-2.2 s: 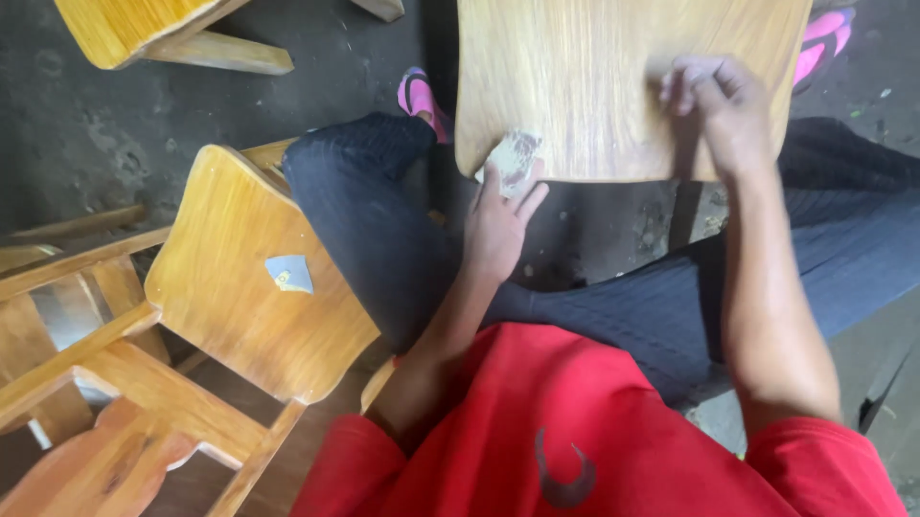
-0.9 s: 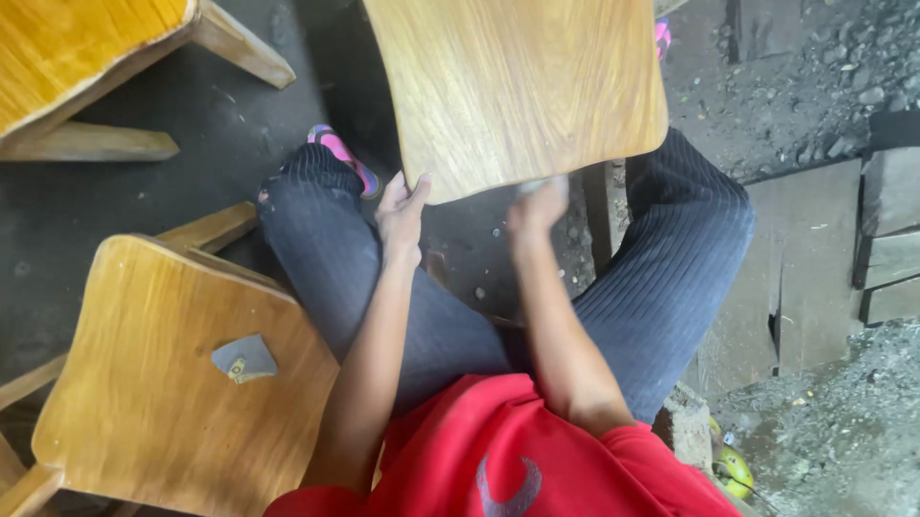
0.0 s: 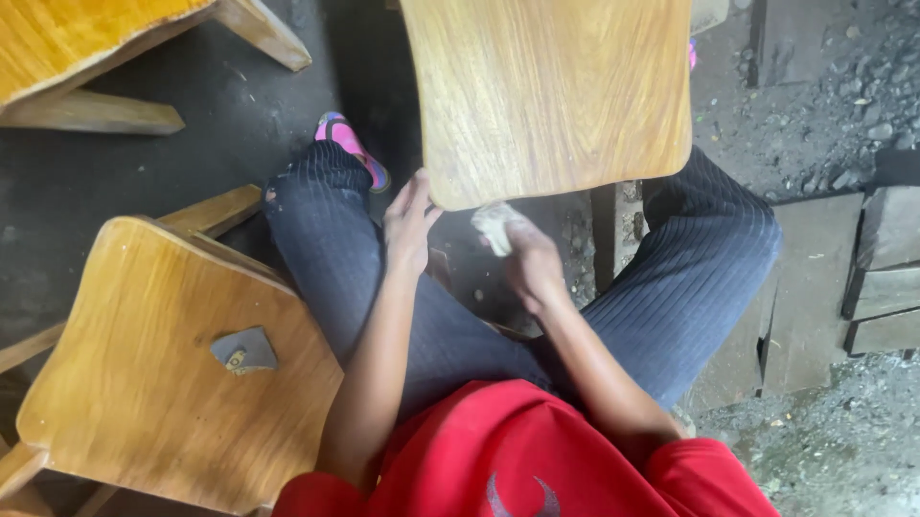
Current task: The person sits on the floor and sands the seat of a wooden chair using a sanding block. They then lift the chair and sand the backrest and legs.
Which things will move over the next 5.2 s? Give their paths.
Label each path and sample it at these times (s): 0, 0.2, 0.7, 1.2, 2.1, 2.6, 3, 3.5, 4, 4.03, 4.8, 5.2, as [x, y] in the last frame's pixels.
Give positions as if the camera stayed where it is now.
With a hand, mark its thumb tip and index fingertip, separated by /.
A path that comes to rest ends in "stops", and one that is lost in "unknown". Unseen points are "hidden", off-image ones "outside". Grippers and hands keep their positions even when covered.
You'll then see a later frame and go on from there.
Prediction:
folded whitish sandpaper: [496, 225] [513, 179] [459, 204] [449, 209] [483, 200] [455, 208] [457, 207] [431, 182] [434, 179] [434, 179] [439, 175] outside
left hand: [429, 173]/[421, 173] [411, 175]/[420, 180] [408, 182]/[428, 189] [396, 182]/[421, 183] [380, 172]/[422, 180] [378, 172]/[421, 180] [377, 172]/[419, 180] [368, 181]/[415, 177] [349, 188]/[384, 179] [348, 188]/[382, 178] [389, 148]/[414, 144] [395, 82]/[408, 81]
right hand: [509, 214]/[503, 204] [519, 198]/[516, 160] [461, 220]/[448, 184] [451, 235]/[437, 205] [511, 216]/[471, 213] [489, 222]/[449, 222] [489, 220]/[449, 213] [443, 202]/[416, 181] [417, 156]/[415, 141] [417, 156]/[411, 135] [451, 188]/[432, 154] [430, 30]/outside

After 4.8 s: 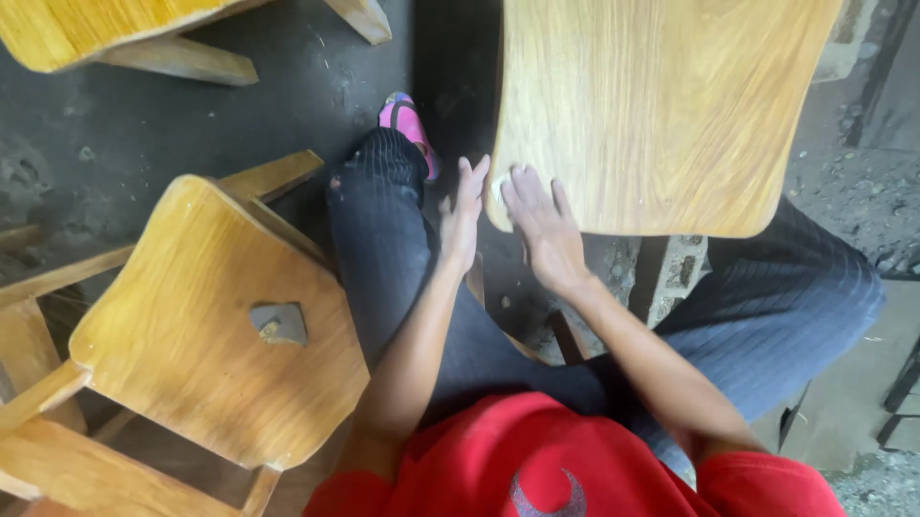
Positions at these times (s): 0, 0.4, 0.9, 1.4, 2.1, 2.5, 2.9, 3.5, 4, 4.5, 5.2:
folded whitish sandpaper: [507, 191] outside [572, 6] [603, 24] [656, 50] [651, 78] outside outside [632, 119] [608, 128] [603, 2]
left hand: [465, 157]/[489, 153] [487, 91]/[498, 89] [512, 80]/[502, 56] outside outside [499, 52]/[492, 50] [501, 55]/[488, 44] [504, 62]/[487, 39] [502, 134]/[483, 109] [500, 174]/[484, 143] [493, 154]/[487, 132]
right hand: [517, 207]/[506, 169] [534, 40]/outside outside [589, 73]/[594, 20] [641, 88]/[642, 39] [633, 106]/[642, 65] outside [614, 30]/outside [617, 153]/[626, 112] [600, 157]/[606, 115] [587, 41]/outside

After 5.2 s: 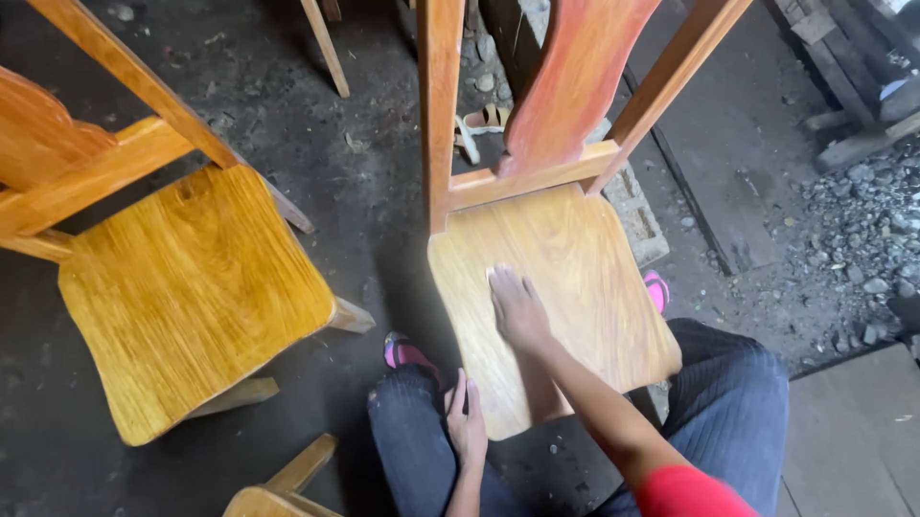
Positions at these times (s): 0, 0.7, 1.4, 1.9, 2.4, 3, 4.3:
folded whitish sandpaper: [496, 277] [501, 298] [540, 317] [535, 263] outside outside outside
wooden chair with pale sanded seat: [532, 215] [532, 215] [485, 211] [475, 143] [520, 193] [546, 188] [531, 208]
left hand: [469, 382]/[461, 368] outside outside outside outside outside outside
right hand: [497, 298]/[489, 274] [497, 326]/[493, 301] [551, 340]/[536, 310] [540, 290]/[536, 269] outside outside outside

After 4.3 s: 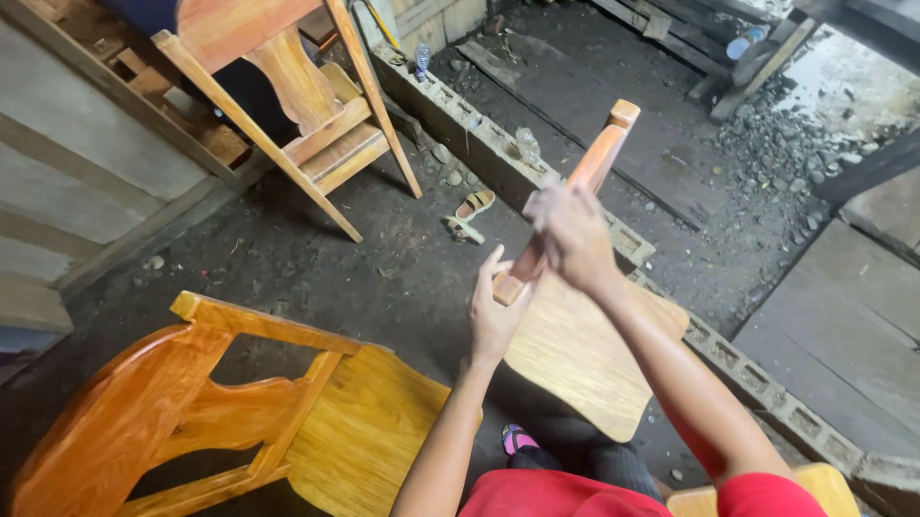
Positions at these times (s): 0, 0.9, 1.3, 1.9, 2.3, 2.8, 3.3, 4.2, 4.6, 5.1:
folded whitish sandpaper: [543, 205] [543, 226] [623, 138] [618, 134] [653, 74] [615, 98] [674, 87] [637, 95] [659, 92] [635, 96]
wooden chair with pale sanded seat: [575, 287] [581, 284] [585, 272] [589, 259] [580, 251] [589, 236] [600, 244] [598, 244] [600, 244] [602, 237]
left hand: [531, 284]/[502, 245] [526, 296]/[494, 249] [530, 290]/[499, 266] [531, 285]/[486, 268] [523, 281]/[485, 276] [488, 283]/[493, 283] [490, 279]/[492, 278] [496, 279]/[495, 277] stops
right hand: [542, 220]/[534, 201] [542, 257]/[528, 233] [621, 164]/[620, 136] [616, 164]/[614, 134] [668, 103]/[649, 79] [643, 117]/[617, 113] [701, 90]/[666, 87] [656, 109]/[636, 100] [696, 99]/[661, 92] [655, 116]/[636, 107]

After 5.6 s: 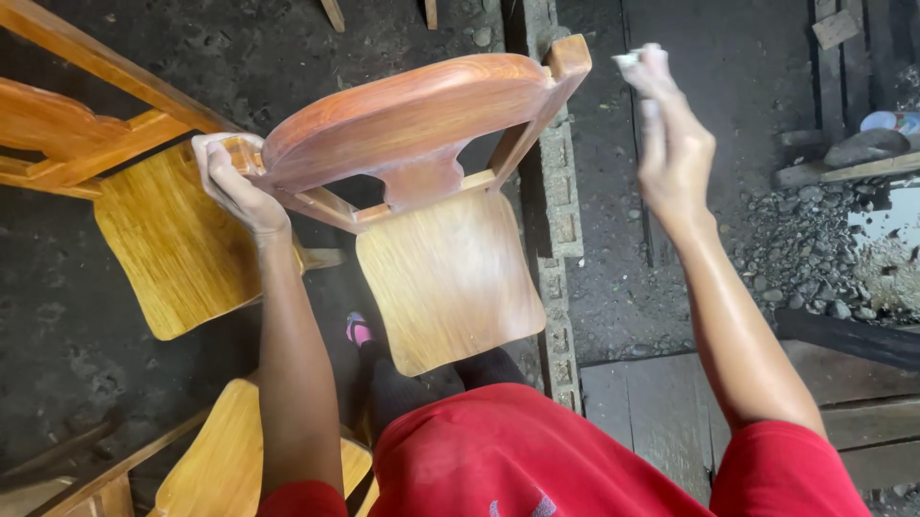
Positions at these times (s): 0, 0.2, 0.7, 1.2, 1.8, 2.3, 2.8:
folded whitish sandpaper: [634, 65] [558, 30] [550, 26] [536, 102] [208, 137] [210, 156] [200, 136]
wooden chair with pale sanded seat: [431, 204] [430, 206] [422, 205] [404, 204] [401, 203] [374, 202] [367, 197]
left hand: [215, 154]/[242, 156] [212, 149]/[240, 155] [209, 154]/[245, 154] [201, 144]/[239, 135] [232, 151]/[216, 127] [219, 153]/[224, 124] [239, 149]/[247, 130]
right hand: [638, 109]/[617, 73] [560, 60]/[544, 28] [571, 87]/[534, 55] [552, 134]/[522, 102] [209, 204]/[184, 161] [234, 194]/[195, 160] [232, 188]/[188, 148]

